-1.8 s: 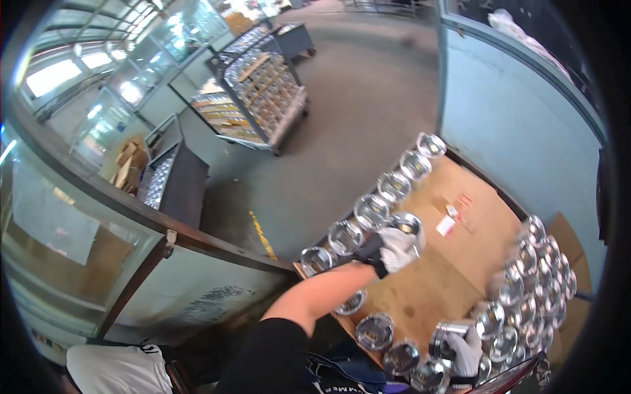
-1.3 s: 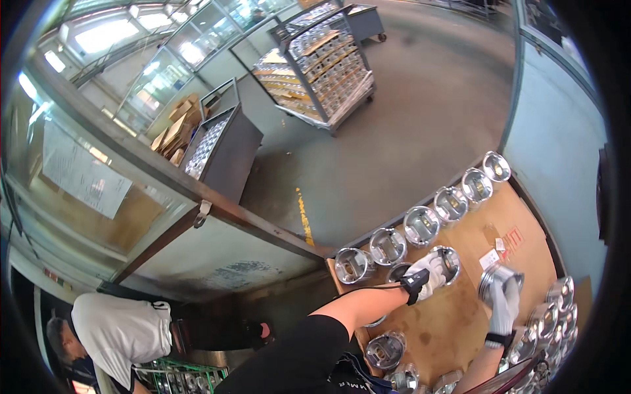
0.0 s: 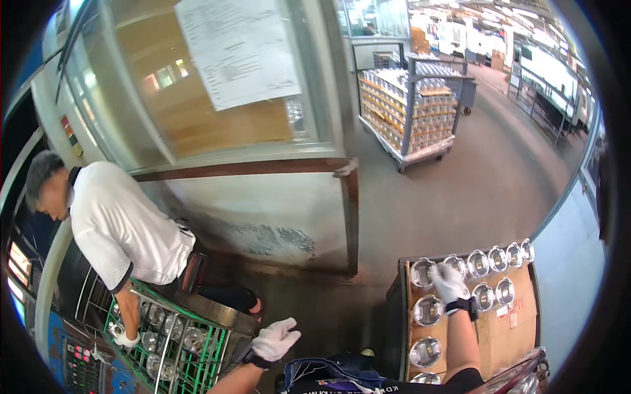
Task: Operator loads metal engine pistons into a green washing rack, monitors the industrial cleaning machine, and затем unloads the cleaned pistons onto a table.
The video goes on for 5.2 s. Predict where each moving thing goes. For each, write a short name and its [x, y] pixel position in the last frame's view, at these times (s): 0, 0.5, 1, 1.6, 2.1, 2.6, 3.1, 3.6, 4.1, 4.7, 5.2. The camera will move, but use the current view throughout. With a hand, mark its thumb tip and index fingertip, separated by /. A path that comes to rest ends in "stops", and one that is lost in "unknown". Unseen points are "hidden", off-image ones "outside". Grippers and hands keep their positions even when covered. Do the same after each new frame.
silver metal piston: hidden [137, 359] [160, 366] [129, 348] [206, 341] [331, 360] [466, 337] [451, 340] [446, 344] [451, 341] [455, 337]
silver metal piston: hidden [192, 327] [192, 327] [192, 327] [205, 339] [230, 340] [271, 338] [341, 325] [480, 305] [481, 329] [481, 330]
left hand: [296, 335]/[289, 326] [143, 382]/[129, 374] outside [133, 377]/[138, 383] [218, 336]/[214, 335] [173, 321]/[181, 317] [202, 312]/[208, 310] [335, 322]/[334, 321] [473, 332]/[472, 322] [469, 343]/[470, 339] [359, 341]/[354, 333]
right hand: [433, 274]/[439, 267] [180, 325]/[181, 317] [177, 368]/[172, 362] [132, 348]/[131, 339] [216, 359]/[214, 338] [324, 366]/[338, 361] [458, 333]/[462, 333] [433, 338]/[439, 339] [430, 335]/[435, 335] [428, 335]/[432, 331] [440, 335]/[444, 335]

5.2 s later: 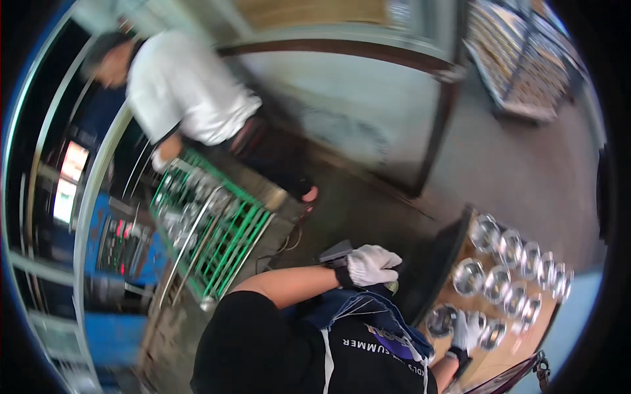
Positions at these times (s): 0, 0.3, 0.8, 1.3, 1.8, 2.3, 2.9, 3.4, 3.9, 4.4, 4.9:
silver metal piston: hidden [190, 235] [190, 235] [190, 235] [191, 236] [153, 246] [394, 342] [455, 361] [455, 359] hidden hidden
silver metal piston: [167, 215] [167, 215] [167, 215] [177, 215] [179, 214] [142, 199] [455, 342] [480, 374] [471, 367] hidden hidden
silver metal piston: hidden [229, 189] [229, 189] [229, 189] [229, 189] [229, 189] [229, 189] [229, 189] [229, 189] [229, 189] [243, 191]
left hand: [395, 275]/[394, 265] [268, 246]/[266, 235] [185, 285]/[176, 280] [186, 281]/[175, 275] [190, 281]/[182, 277] [187, 284]/[184, 287] [198, 230]/[187, 225] [195, 236]/[182, 235] [201, 244]/[193, 248] [180, 283]/[176, 282] [188, 291]/[180, 289]
right hand: [463, 312]/[465, 314] [387, 220]/[393, 205] [180, 232]/[177, 218] [189, 231]/[188, 230] [183, 232]/[184, 228] [150, 233]/[143, 222] [400, 346]/[424, 334] [464, 364]/[471, 360] [458, 354]/[470, 356] [230, 231]/[222, 204] [231, 212]/[234, 204]

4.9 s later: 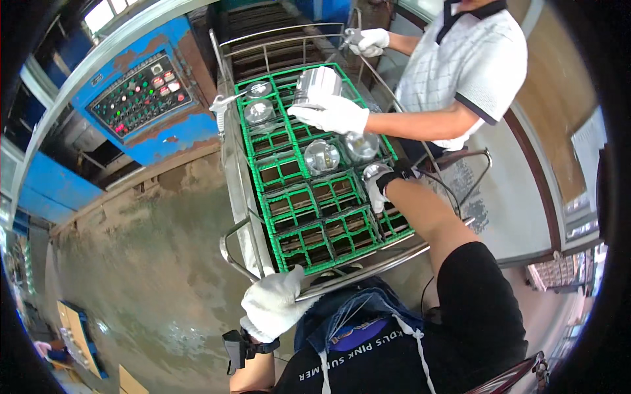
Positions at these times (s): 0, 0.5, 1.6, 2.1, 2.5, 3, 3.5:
silver metal piston: [376, 176] [375, 165] [328, 221] [334, 210] [337, 200] [334, 203] [325, 211]
silver metal piston: [321, 157] [321, 157] [316, 158] [324, 156] [324, 159] [318, 166] [330, 178]
silver metal piston: hidden hidden [282, 141] [282, 141] [282, 141] [287, 137] [311, 145]
left hand: [317, 292]/[298, 281] [325, 297]/[295, 280] [334, 236]/[329, 235] [341, 243]/[332, 230] [346, 228]/[331, 207] [345, 236]/[331, 222] [332, 243]/[327, 231]
right hand: [379, 202]/[383, 193] [374, 185]/[376, 177] [276, 162]/[274, 157] [326, 149]/[332, 140] [320, 144]/[308, 143] [301, 147]/[301, 141] [326, 166]/[316, 161]

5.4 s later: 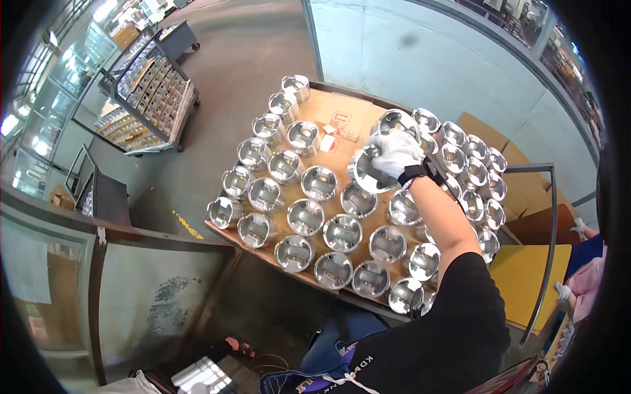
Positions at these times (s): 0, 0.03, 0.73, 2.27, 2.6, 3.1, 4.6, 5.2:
silver metal piston: [201, 377] [203, 371] [317, 142] hidden hidden hidden hidden hidden
left hand: [197, 393]/[189, 386] [198, 382]/[193, 378] [328, 147]/[324, 150] outside outside outside unknown
right hand: [378, 162]/[370, 147] [380, 159]/[372, 145] [377, 162]/[369, 151] outside outside outside unknown

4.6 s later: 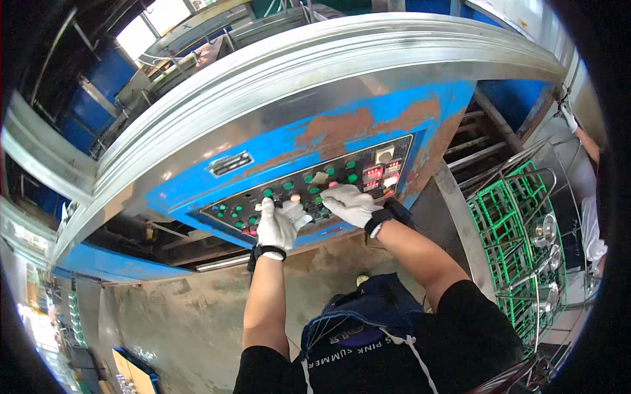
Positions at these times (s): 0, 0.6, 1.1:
left hand: [265, 198]/[290, 200] [342, 236]/[347, 242] [425, 268]/[426, 271]
right hand: [326, 204]/[324, 197] [346, 235]/[349, 234] [421, 341]/[421, 339]

